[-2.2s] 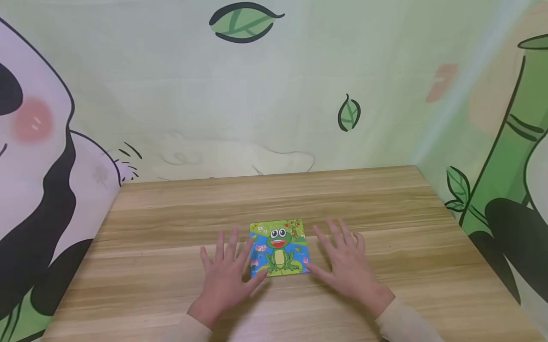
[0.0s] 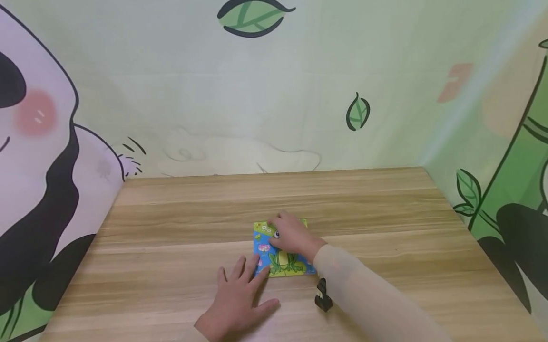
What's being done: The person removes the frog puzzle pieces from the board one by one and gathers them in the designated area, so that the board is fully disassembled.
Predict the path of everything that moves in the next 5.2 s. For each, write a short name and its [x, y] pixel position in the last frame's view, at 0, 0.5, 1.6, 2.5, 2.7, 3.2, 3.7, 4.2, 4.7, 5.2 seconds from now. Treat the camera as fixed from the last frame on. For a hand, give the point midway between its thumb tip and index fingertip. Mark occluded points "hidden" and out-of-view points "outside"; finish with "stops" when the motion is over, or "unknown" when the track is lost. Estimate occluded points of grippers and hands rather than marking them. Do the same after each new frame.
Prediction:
green and blue corner puzzle piece: [265, 231] [265, 230] [267, 230] [277, 226] [294, 225] [341, 235] stops
right hand: [265, 227] [264, 228] [263, 227] [276, 216] [292, 215] [331, 220] [336, 217] [333, 217] [333, 219] [324, 220]

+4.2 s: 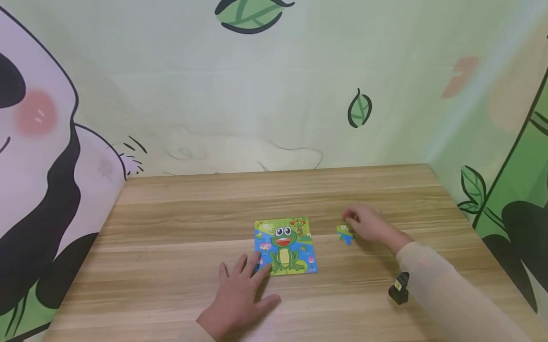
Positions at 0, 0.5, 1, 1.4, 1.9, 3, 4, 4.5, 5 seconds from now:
left hand: [273, 270] [265, 257] [264, 256] unknown
right hand: [335, 215] [335, 217] [326, 218] [302, 221] [280, 226] [271, 228] [272, 220] stops

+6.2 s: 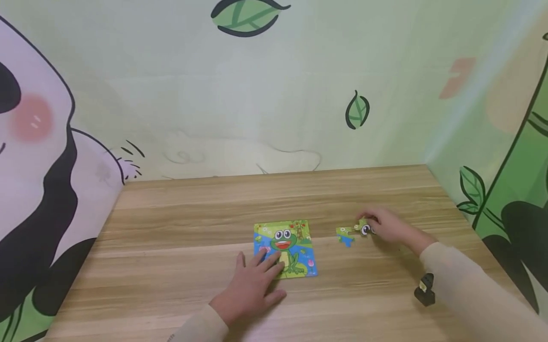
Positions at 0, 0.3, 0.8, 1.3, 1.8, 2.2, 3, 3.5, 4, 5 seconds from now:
fruit tree corner puzzle piece: [299, 230] [299, 230] [299, 230] [299, 230] [299, 232] [298, 231] [299, 230] [310, 228] [364, 224] [395, 232]
right hand: [351, 216] [354, 208] [321, 209] [290, 231] [288, 234] [288, 234] [289, 223] [305, 215] [352, 208] [384, 214]

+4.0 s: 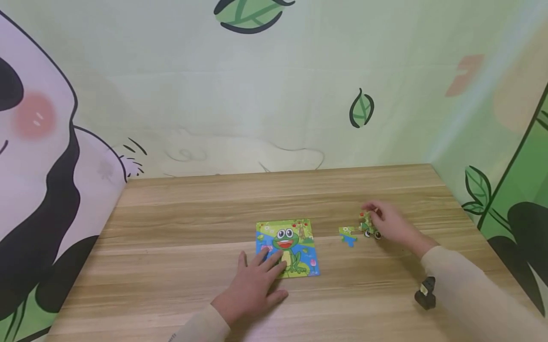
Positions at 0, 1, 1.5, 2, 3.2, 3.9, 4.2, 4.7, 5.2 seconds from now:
fruit tree corner puzzle piece: [367, 223] [399, 232] stops
blue lotus flower puzzle piece: [270, 248] [270, 248] [270, 248] [270, 248] [270, 248] [267, 249] [267, 248] [269, 246] [281, 241]
right hand: [355, 208] [387, 213] [354, 208] [324, 212] [301, 222] [268, 240] [267, 240] [267, 238] [280, 231]

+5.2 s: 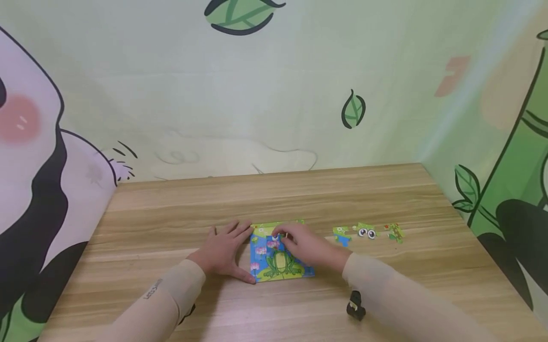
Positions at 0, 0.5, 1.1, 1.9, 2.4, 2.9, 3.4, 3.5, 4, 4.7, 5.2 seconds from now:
blue lotus flower puzzle piece: [275, 243] [331, 247] [346, 256] stops
right hand: [274, 233] [324, 235] [338, 239] [297, 232] [278, 239] stops

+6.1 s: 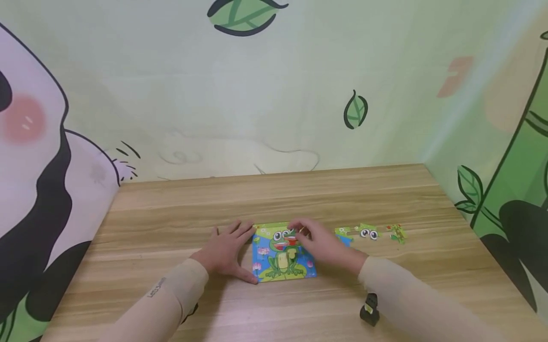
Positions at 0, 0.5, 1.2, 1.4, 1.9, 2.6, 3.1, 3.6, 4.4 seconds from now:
frog mouth puzzle piece: [293, 244] [367, 252] [373, 253] stops
right hand: [289, 228] [353, 235] [349, 225] [332, 227] [298, 238] [292, 240] stops

